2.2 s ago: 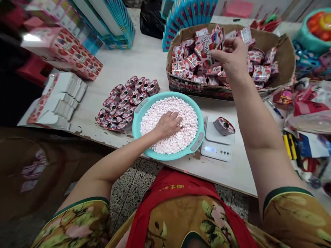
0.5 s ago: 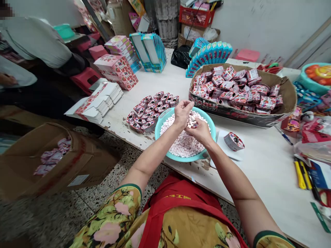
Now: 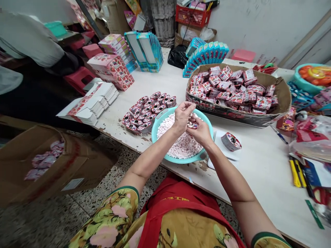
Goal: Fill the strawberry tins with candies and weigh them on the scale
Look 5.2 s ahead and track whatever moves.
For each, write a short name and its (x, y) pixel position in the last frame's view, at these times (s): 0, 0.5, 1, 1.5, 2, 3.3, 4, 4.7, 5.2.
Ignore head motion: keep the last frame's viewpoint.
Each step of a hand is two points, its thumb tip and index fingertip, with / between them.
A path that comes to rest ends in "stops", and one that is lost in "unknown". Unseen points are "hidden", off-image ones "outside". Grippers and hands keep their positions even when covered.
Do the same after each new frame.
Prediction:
pink oval strawberry tin: (231, 143) (231, 143) (231, 143) (231, 143) (231, 143) (231, 143) (231, 143) (234, 144) (179, 83)
pink oval strawberry tin: (193, 125) (193, 126) (195, 125) (205, 128) (228, 139) (265, 176) (263, 171) (262, 171) (233, 141)
left hand: (198, 102)/(192, 106) (197, 97)/(195, 104) (186, 94)/(186, 103) (192, 128)/(188, 131) (185, 121)/(184, 122) (225, 136)/(228, 136) (234, 138)/(232, 137) (231, 141)/(232, 143) (180, 86)/(179, 88)
right hand: (185, 127)/(187, 121) (184, 126)/(186, 120) (189, 127)/(193, 120) (197, 129)/(203, 123) (221, 141)/(226, 134) (262, 171)/(270, 170) (260, 167)/(268, 166) (258, 166)/(266, 166) (230, 141)/(236, 137)

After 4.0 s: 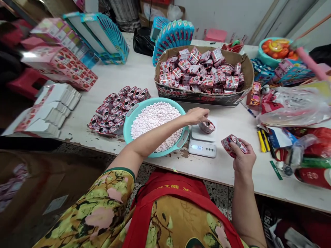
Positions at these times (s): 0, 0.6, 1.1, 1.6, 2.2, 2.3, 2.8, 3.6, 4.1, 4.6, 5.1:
pink oval strawberry tin: (207, 126) (208, 127) (143, 71) (145, 84) (141, 86) stops
pink oval strawberry tin: (234, 145) (234, 145) (208, 123) stops
pink oval strawberry tin: hidden hidden hidden (204, 70) (203, 74) (202, 76) (164, 122) (160, 119) (161, 118) (162, 117) (163, 115)
left hand: (208, 121)/(206, 120) (206, 124)/(208, 126) (144, 74)/(144, 77) (145, 83)/(143, 86) (173, 124)/(170, 123) (170, 123)/(167, 123) (154, 102)/(151, 107) (152, 91)/(152, 104) (159, 89)/(157, 100) (161, 88)/(160, 99) (165, 87)/(164, 99)
right hand: (230, 142)/(239, 140) (229, 142)/(237, 140) (205, 124)/(211, 119) (205, 83)/(201, 74) unknown

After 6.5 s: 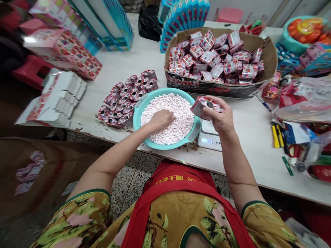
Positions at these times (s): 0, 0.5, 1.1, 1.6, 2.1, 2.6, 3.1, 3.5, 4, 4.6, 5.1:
pink oval strawberry tin: (220, 117) (220, 117) (225, 100) (176, 111) (177, 105) (188, 106) (215, 116) (223, 123) (199, 113) (193, 112) (199, 110)
pink oval strawberry tin: (207, 107) (246, 134) (239, 129) (222, 118) stops
left hand: (176, 118)/(172, 120) (167, 112)/(167, 111) (225, 105)/(224, 99) (177, 105)/(174, 100) (166, 92)/(176, 95) (182, 99)/(182, 97) (180, 106)/(177, 108) (186, 108)/(182, 109) (200, 116)/(200, 111) (192, 109)/(194, 108) (199, 103)/(198, 100)
right hand: (200, 107)/(203, 97) (240, 135)/(247, 126) (233, 129)/(239, 121) (217, 113)/(225, 103) (174, 111)/(178, 98) (184, 113)/(192, 103) (205, 123)/(213, 111) (213, 128)/(221, 118) (191, 121)/(197, 112) (185, 118)/(190, 110) (192, 117)/(198, 107)

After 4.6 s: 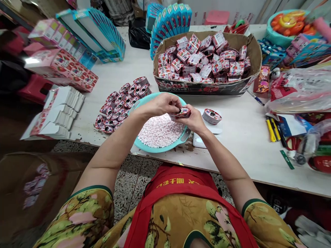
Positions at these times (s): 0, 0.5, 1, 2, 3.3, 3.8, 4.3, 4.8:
pink oval strawberry tin: (180, 113) (186, 111) (201, 119) (244, 133) stops
pink oval strawberry tin: (212, 116) (212, 116) (209, 114) (202, 110) (216, 113) (213, 119) stops
left hand: (180, 110)/(181, 109) (185, 103)/(184, 101) (189, 122)/(193, 107) (204, 105)/(206, 101) (163, 107)/(162, 109) (170, 112)/(168, 111) (177, 106)/(177, 105) (213, 117)/(212, 117)
right hand: (174, 120)/(180, 111) (180, 118)/(187, 107) (193, 125)/(202, 115) (236, 122)/(266, 116) (211, 117)/(219, 110) (222, 122)/(230, 114) (239, 136)/(249, 132) (239, 137)/(248, 135)

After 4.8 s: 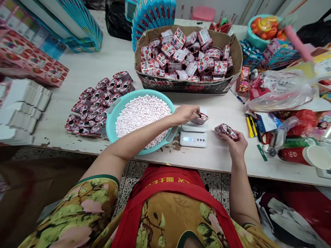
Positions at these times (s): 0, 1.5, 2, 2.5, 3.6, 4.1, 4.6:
pink oval strawberry tin: (227, 132) (202, 114) (198, 115) (198, 115) (199, 114) (28, 75) (62, 102)
pink oval strawberry tin: (200, 118) (117, 71) (62, 118) (60, 117) stops
pink oval strawberry tin: hidden hidden hidden (192, 76) (224, 127) (225, 126) (205, 118)
left hand: (198, 115)/(197, 115) (118, 72)/(120, 79) (67, 116)/(57, 122) (105, 101)/(103, 102) (197, 114)/(196, 115) (40, 73)/(40, 75) (88, 91)/(91, 90)
right hand: (222, 134)/(230, 132) (198, 116)/(205, 111) (208, 83)/(212, 81) (188, 75)/(195, 78) (220, 130)/(232, 124) (219, 129)/(230, 122) (200, 116)/(207, 111)

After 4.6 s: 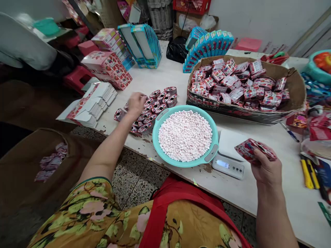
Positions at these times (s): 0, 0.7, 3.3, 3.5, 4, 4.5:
pink oval strawberry tin: (255, 151) (207, 135) (204, 127) (207, 126) (195, 128) (195, 128)
right hand: (250, 148)/(256, 143) (199, 138)/(203, 129) (197, 130)/(201, 120) (199, 130)/(202, 120) (189, 132)/(190, 124) (187, 131)/(188, 123)

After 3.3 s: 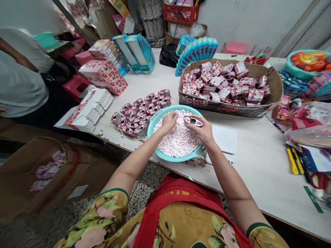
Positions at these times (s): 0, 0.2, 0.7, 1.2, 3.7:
pink oval strawberry tin: (193, 122) (196, 121) (186, 124) (186, 124) (230, 136)
right hand: (187, 125)/(191, 116) (189, 125)/(193, 116) (181, 128)/(182, 121) (179, 128)/(180, 121) (191, 116)/(195, 109)

